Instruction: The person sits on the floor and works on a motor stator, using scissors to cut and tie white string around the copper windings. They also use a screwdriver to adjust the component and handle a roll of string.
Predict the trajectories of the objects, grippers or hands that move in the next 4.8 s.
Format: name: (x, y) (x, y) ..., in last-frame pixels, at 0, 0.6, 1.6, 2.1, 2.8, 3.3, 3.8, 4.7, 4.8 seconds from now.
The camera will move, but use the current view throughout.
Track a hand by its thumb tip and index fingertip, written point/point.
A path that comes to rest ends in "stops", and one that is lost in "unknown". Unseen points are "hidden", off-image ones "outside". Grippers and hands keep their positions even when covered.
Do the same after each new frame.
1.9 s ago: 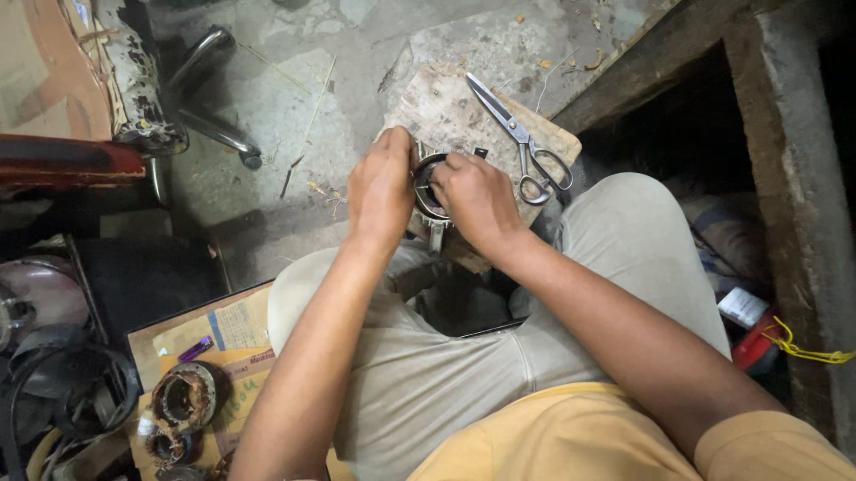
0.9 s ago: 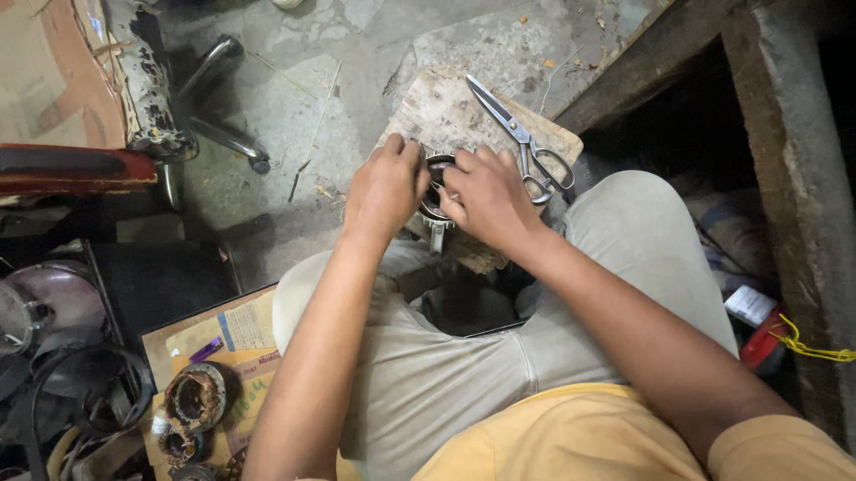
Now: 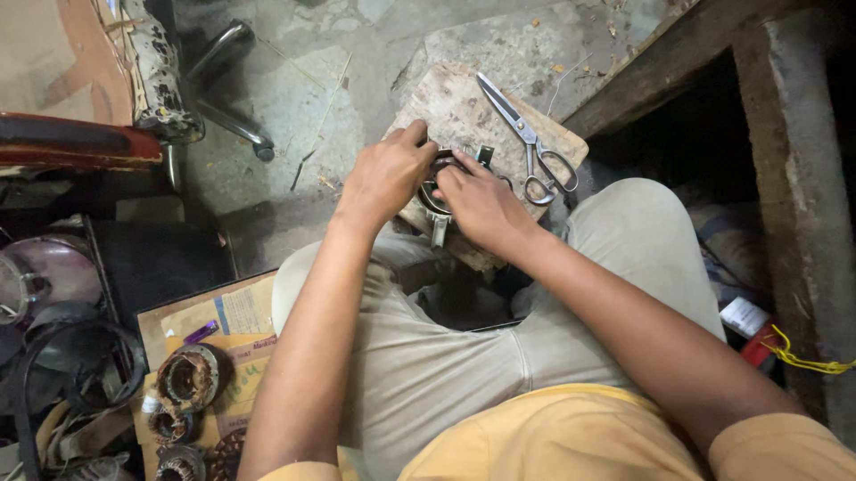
motor stator in finned metal housing: (439, 188) (457, 190) (446, 192) (446, 192) (439, 199) stops
white string: (431, 184) (466, 182) (437, 181) (439, 173) (438, 210) (441, 213) (442, 214) (435, 206) (434, 206)
left hand: (427, 162)/(423, 160) (428, 161)/(419, 156) (425, 158)/(404, 149) (421, 147)/(405, 142) (427, 163)/(417, 156) (420, 154)/(419, 150) (413, 149)/(414, 142) stops
right hand: (438, 195)/(451, 192) (461, 146)/(476, 129) (418, 140)/(423, 136) (413, 129)/(418, 124) (453, 183)/(441, 180) (455, 196)/(432, 190) (453, 197)/(430, 188) stops

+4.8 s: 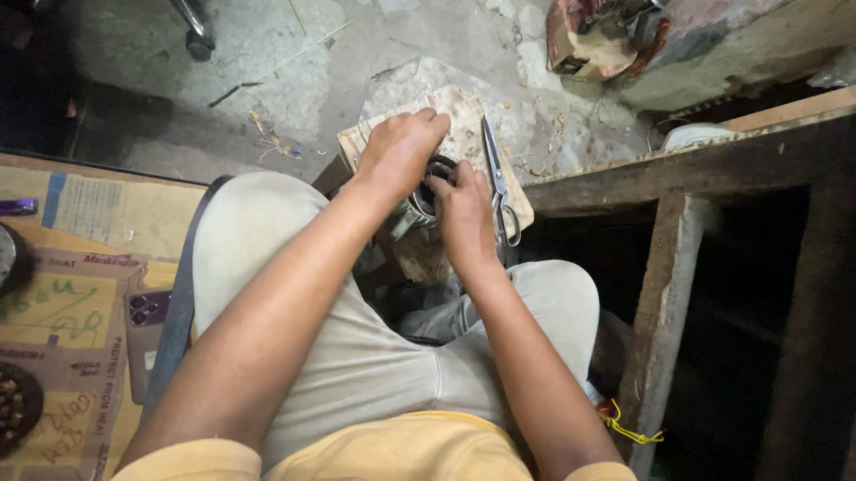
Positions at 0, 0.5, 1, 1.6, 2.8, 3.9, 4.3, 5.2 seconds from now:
motor stator in finned metal housing: (428, 190) (427, 189) (427, 189) (427, 187) (421, 187) (417, 187) (437, 214) (437, 214)
yellow-handled screwdriver: hidden hidden hidden hidden hidden outside outside (658, 171)
white string: (420, 196) (424, 172) (418, 185) (414, 187) (415, 178) (395, 174) (388, 173) (424, 229)
left hand: (429, 143)/(434, 136) (430, 142)/(428, 129) (431, 156)/(420, 141) (447, 137)/(421, 150) (448, 111)/(426, 144) (404, 94)/(390, 129) (387, 90)/(376, 128) (426, 156)/(417, 189)
right hand: (441, 194)/(428, 176) (436, 187)/(434, 175) (442, 194)/(428, 173) (440, 194)/(427, 177) (439, 186)/(437, 169) (457, 206)/(459, 176) outside unknown

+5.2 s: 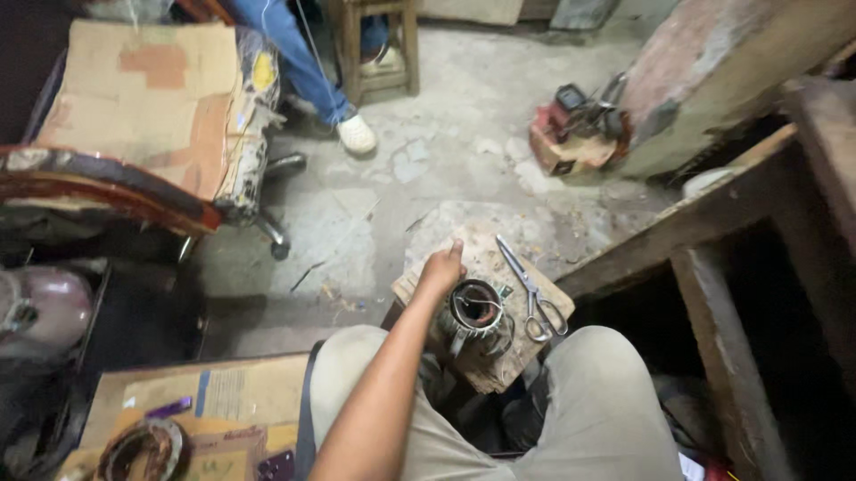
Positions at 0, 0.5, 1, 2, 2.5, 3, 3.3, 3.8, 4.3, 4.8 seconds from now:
motor stator in finned metal housing: (475, 309) (454, 250) (464, 259) stops
yellow-handled screwdriver: (627, 222) (501, 197) (474, 207) (480, 216) (474, 212) stops
white string: (475, 302) (457, 262) (462, 248) (467, 247) (466, 253) stops
left hand: (458, 242)/(459, 270) (435, 202)/(441, 232) (440, 205)/(452, 236) stops

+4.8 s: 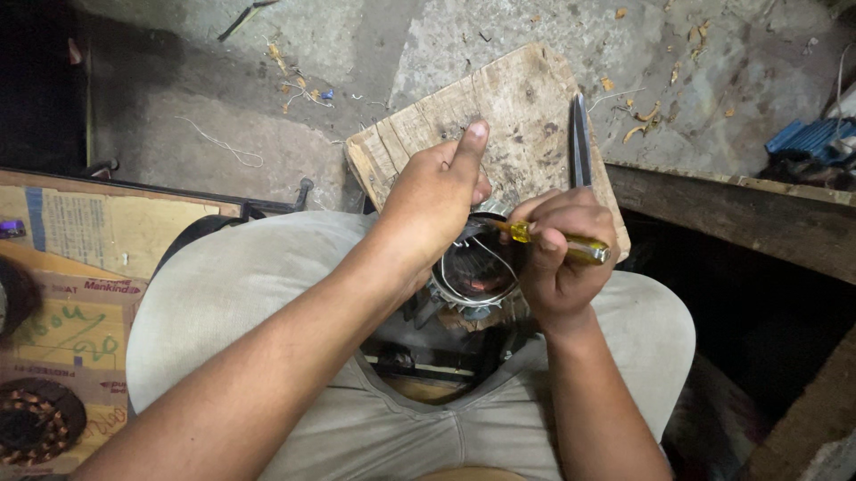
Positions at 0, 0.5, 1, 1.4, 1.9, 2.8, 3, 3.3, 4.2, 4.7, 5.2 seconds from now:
motor stator in finned metal housing: (476, 265) (476, 264) (474, 265) (473, 264) (474, 266) (484, 414) (469, 452) outside outside outside outside
yellow-handled screwdriver: (531, 234) (538, 226) (538, 229) (532, 229) (513, 226) (512, 299) (485, 292) (471, 299) (462, 365) (494, 347) (504, 380)
white string: (481, 246) (480, 246) (479, 246) (480, 245) (479, 244) (466, 241) (460, 240) (455, 238) (471, 274) (477, 279) (475, 245)
left hand: (479, 125)/(486, 185) (477, 127)/(481, 185) (478, 126)/(485, 183) (479, 125)/(485, 184) (477, 124)/(479, 185) (526, 147)/(482, 164) (522, 152)/(470, 163) (523, 134)/(460, 152) (507, 182)/(481, 149) (495, 205)/(488, 178) (472, 204)/(478, 180)
right hand: (547, 236)/(546, 222) (551, 223)/(549, 212) (559, 226)/(553, 214) (547, 228)/(544, 218) (531, 218)/(533, 213) (511, 296)/(503, 264) (508, 291)/(492, 257) (496, 304)/(475, 271) (491, 363)/(484, 335) (516, 368)/(506, 343) (467, 353)/(456, 343)

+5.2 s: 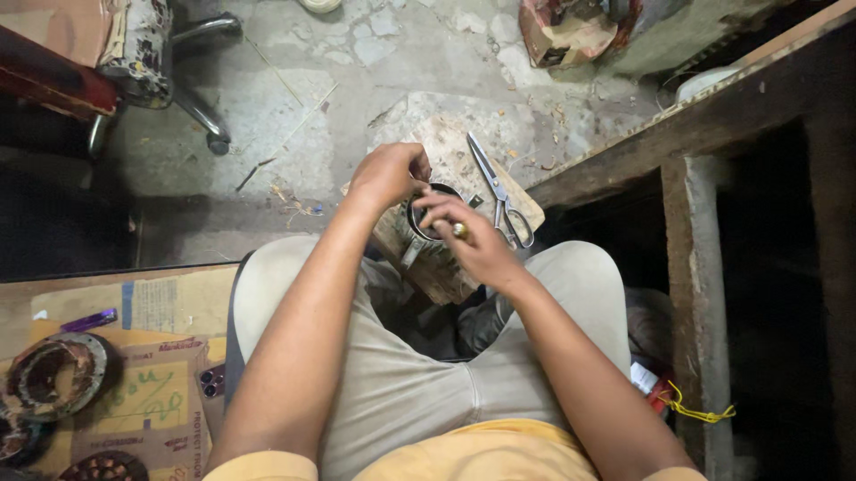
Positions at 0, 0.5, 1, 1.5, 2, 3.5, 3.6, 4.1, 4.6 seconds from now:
motor stator in finned metal housing: (432, 214) (432, 214) (432, 214) (438, 211) (438, 213) (381, 219) (385, 210) (426, 196) (421, 202)
yellow-handled screwdriver: (459, 230) (439, 202) (469, 203) (478, 236) (481, 245) hidden outside hidden hidden
white string: (425, 188) (427, 189) (437, 196) (441, 222) (437, 217) hidden hidden (417, 190) (412, 201)
left hand: (422, 188)/(420, 173) (426, 182)/(419, 170) (426, 195)/(425, 182) (431, 185)/(428, 171) (420, 174)/(424, 171) (363, 203)/(353, 180) (369, 195)/(356, 171) (408, 164)/(402, 152) (411, 180)/(408, 160)
right hand: (436, 224)/(430, 224) (438, 211)/(428, 201) (448, 205)/(445, 213) (455, 231)/(451, 239) (457, 236)/(451, 244) (828, 196)/outside (772, 204)/(822, 176) (433, 200)/(437, 189) (437, 213)/(423, 200)

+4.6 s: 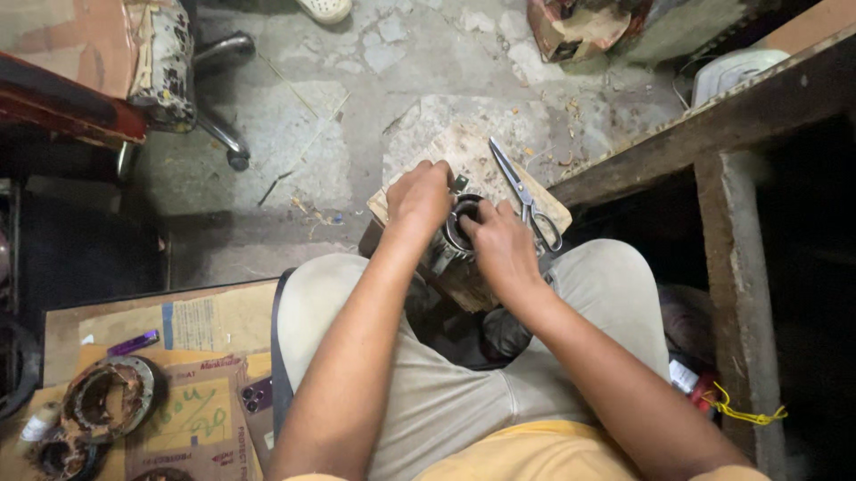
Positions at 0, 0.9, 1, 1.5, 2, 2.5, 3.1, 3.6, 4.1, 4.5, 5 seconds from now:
large steel scissors: (523, 195) (523, 195) (523, 195) (523, 195) (523, 195) (523, 195) (523, 195) (566, 197) (583, 209) (597, 272) (610, 270)
white string: (452, 222) (525, 227) (545, 242) (531, 227) (516, 223) (505, 220) (488, 255) (441, 256) (461, 260) (457, 232) (454, 261)
left hand: (449, 201)/(445, 181) (491, 224)/(497, 199) (515, 257)/(532, 230) (517, 242)/(524, 248) (512, 237)/(513, 241) (502, 224)/(503, 228) (486, 219)/(488, 224) (413, 204)/(403, 196) (441, 214)/(446, 208) (449, 212)/(454, 206) (427, 226)/(427, 202)
right hand: (479, 233)/(464, 221) (547, 228)/(536, 222) (574, 214)/(560, 210) (564, 190)/(553, 186) (560, 184)/(556, 183) (564, 180)/(562, 179) (579, 175)/(578, 174) (515, 247)/(531, 225) (530, 228)/(524, 233) (566, 279)/(528, 320) (576, 292)/(529, 320)

